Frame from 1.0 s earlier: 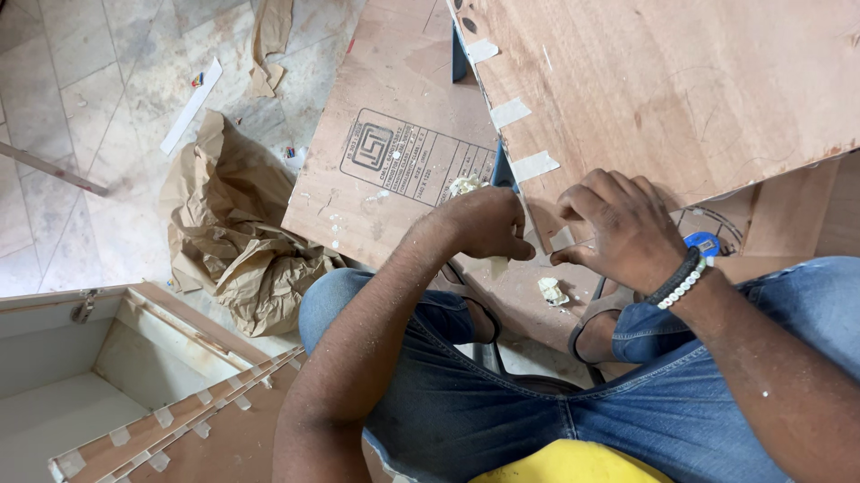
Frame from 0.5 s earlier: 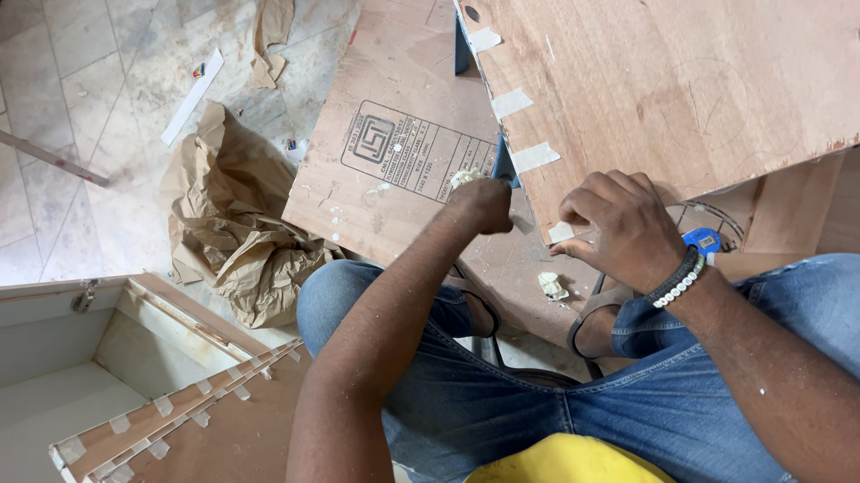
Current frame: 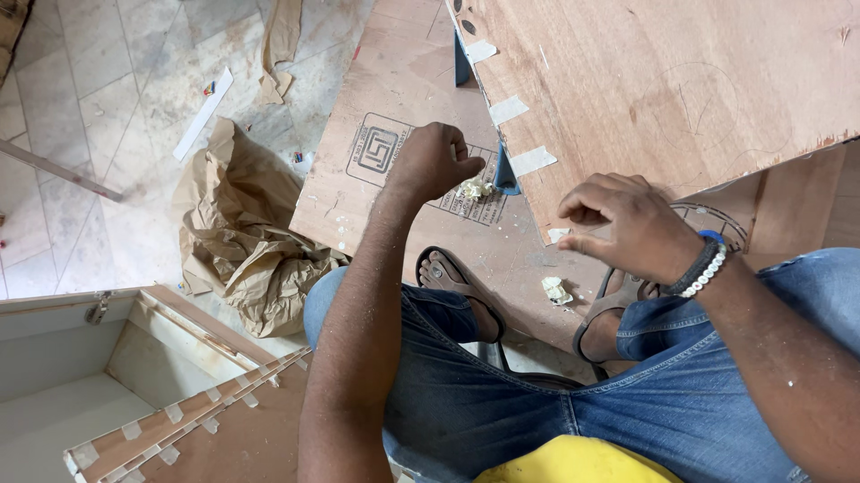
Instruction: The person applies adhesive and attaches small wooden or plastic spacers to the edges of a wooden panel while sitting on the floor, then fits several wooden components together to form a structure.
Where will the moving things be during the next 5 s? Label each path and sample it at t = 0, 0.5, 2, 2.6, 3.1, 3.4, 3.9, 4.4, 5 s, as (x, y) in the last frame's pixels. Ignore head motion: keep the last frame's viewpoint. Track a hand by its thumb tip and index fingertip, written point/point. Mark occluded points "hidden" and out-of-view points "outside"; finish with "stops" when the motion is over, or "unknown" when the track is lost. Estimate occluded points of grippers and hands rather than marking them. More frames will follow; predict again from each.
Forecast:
short masking tape piece: (559, 236) (563, 231) (539, 294) hidden hidden hidden hidden hidden hidden
long masking tape strip: (532, 161) (532, 161) (532, 161) (532, 161) (550, 162) (558, 161) (557, 160) (547, 164) (535, 168)
left hand: (475, 165)/(457, 169) (543, 149)/(507, 154) (548, 172)/(501, 187) (510, 128)/(526, 116) (542, 169)/(542, 147) (545, 167)/(547, 143) (547, 162)/(548, 140) (547, 166)/(538, 158) (540, 174)/(540, 154)
right hand: (559, 249)/(575, 227) (563, 236)/(572, 220) (557, 296)/(559, 293) (562, 245)/(585, 156) (566, 248)/(593, 159) (582, 235)/(597, 154) (579, 233)/(599, 157) (581, 230)/(595, 158) (573, 251)/(592, 154)

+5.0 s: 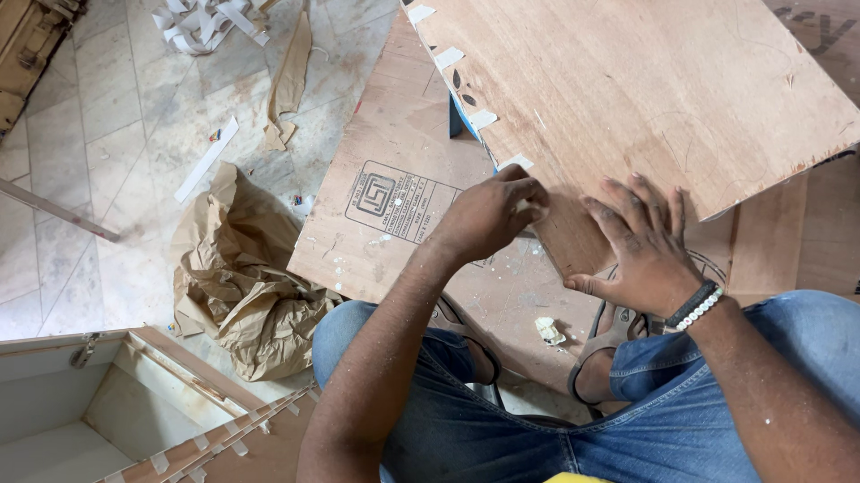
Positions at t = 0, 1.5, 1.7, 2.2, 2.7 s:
large plywood panel with taped edge: (621, 86) (649, 85) (642, 83) (604, 88) (601, 102)
long masking tape strip: (536, 212) (514, 197) (534, 192) (566, 240) (589, 267)
left hand: (541, 217)/(540, 199) (533, 152)/(522, 177) (549, 150)/(536, 177) (578, 204)/(572, 213) (617, 236)/(605, 242)
right hand: (571, 291)/(588, 201) (625, 251)/(636, 179) (630, 245)/(629, 181) (666, 257)/(677, 175) (645, 253)/(681, 207)

